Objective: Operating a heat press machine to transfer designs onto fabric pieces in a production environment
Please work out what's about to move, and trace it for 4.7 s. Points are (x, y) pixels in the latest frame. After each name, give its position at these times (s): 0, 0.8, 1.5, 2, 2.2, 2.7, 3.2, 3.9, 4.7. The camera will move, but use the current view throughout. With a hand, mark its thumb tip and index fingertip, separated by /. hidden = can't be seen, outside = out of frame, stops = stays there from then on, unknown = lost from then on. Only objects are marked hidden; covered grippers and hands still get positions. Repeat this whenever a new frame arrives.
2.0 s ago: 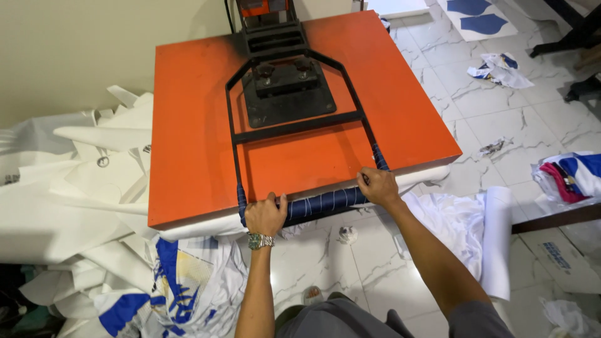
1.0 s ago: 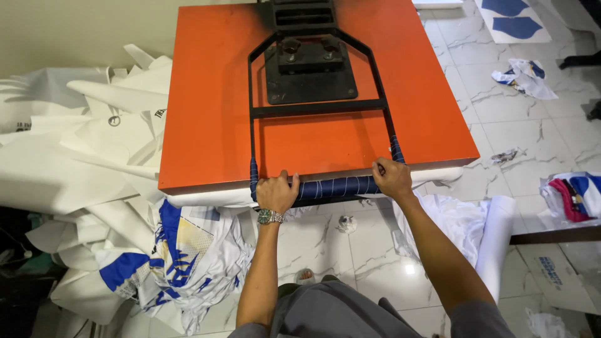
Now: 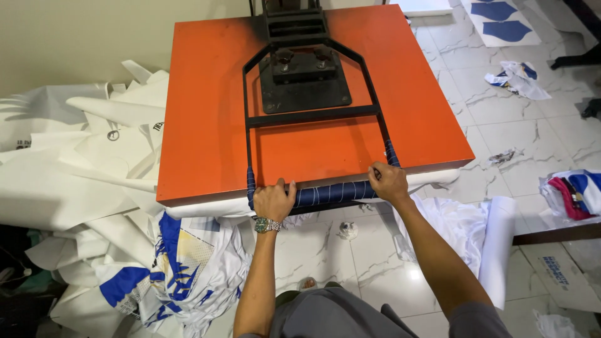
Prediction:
orange heat press lid with handle: (312, 113) (314, 110) (313, 110) (313, 110) (313, 111) (313, 107) (309, 100) (314, 98) (316, 104)
left hand: (294, 183)/(282, 185) (295, 183)/(283, 186) (294, 183)/(283, 185) (294, 183)/(282, 185) (294, 182)/(282, 186) (296, 179)/(286, 183) (291, 157)/(282, 169) (286, 222)/(278, 217) (294, 273)/(288, 253)
right hand: (368, 167)/(372, 173) (369, 167)/(372, 174) (368, 168)/(373, 175) (368, 167)/(373, 175) (367, 167)/(371, 174) (355, 182)/(363, 180) (367, 186)/(384, 175) (391, 158)/(400, 146) (308, 263)/(313, 250)

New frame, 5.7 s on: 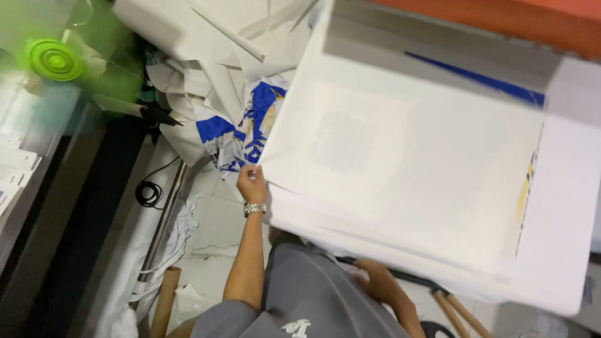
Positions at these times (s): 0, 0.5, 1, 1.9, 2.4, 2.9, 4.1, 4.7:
white padded sliding press tray: (432, 160) (406, 154) stops
white transfer paper with faded eagle design: (399, 141) (262, 65) (194, 27) stops
long white fabric with blue and yellow prints: (460, 160) (460, 160) (460, 160) (355, 103) (344, 105) (322, 104) (273, 93) (275, 99)
right hand: (353, 271)/(353, 262) (299, 186)/(301, 178) (291, 172)/(288, 164) (308, 22)/(311, 23) (286, 26)/(289, 32) (249, 8)/(250, 14) outside (277, 16)/(278, 14)

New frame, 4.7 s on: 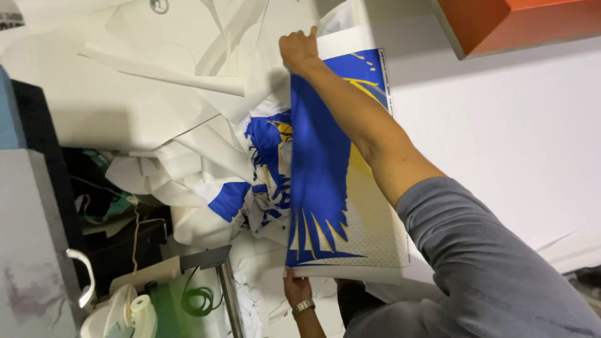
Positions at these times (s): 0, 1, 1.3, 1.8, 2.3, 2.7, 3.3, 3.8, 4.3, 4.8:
long white fabric with blue and yellow prints: (343, 164) (353, 172) (374, 170) (599, 157) outside (597, 176) outside outside outside outside
left hand: (288, 265)/(289, 257) (411, 246)/(383, 224) (412, 244)/(390, 225) (444, 254)/(422, 242) (520, 265)/(507, 244) (529, 260)/(530, 250) (525, 259)/(530, 256) (538, 259)/(540, 251) (553, 269)/(552, 262) outside/(496, 332)
right hand: (293, 53)/(288, 49) (352, 117)/(350, 102) (348, 124)/(355, 110) (585, 186)/(583, 177) outside outside outside outside outside outside

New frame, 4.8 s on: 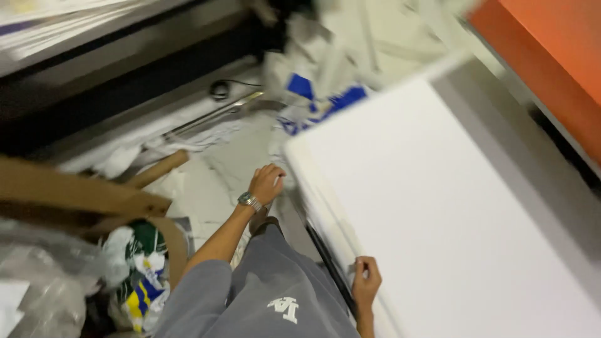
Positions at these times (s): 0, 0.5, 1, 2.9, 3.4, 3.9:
transfer paper with purple student government design: (66, 14) (66, 14) outside (402, 228) (480, 245) (367, 221)
left hand: (280, 179)/(284, 177) (118, 35)/(109, 26) outside (321, 116)/(336, 78) (410, 95)/(415, 83) (281, 174)/(289, 165)
right hand: (362, 262)/(358, 263) (275, 164)/(274, 168) (210, 102)/(214, 101) outside unknown

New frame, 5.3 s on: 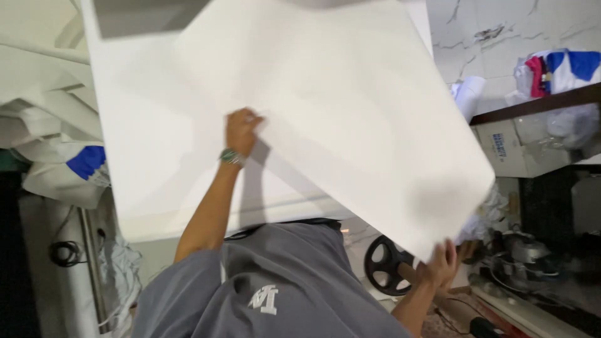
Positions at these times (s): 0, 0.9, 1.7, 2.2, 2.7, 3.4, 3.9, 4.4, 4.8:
white padded sliding press tray: (272, 113) (272, 113) (272, 113) (272, 113) (272, 113) (269, 72) (279, 51) (279, 40) (275, 53)
transfer paper with purple student government design: (343, 113) (243, 102) (254, 96) (242, 95) (239, 94) (241, 33) (241, 33) (241, 33) hidden
left hand: (260, 122)/(264, 120) (153, 169)/(128, 160) (138, 160)/(104, 155) (131, 166)/(105, 159) (128, 164)/(101, 159) (212, 113)/(214, 109) unknown
right hand: (439, 242)/(450, 239) (372, 149)/(376, 136) (382, 143)/(374, 133) (380, 145)/(378, 133) (379, 145)/(378, 135) (275, 171)/(271, 165) (261, 125)/(262, 111) (258, 86)/(260, 79) (256, 77)/(257, 69)

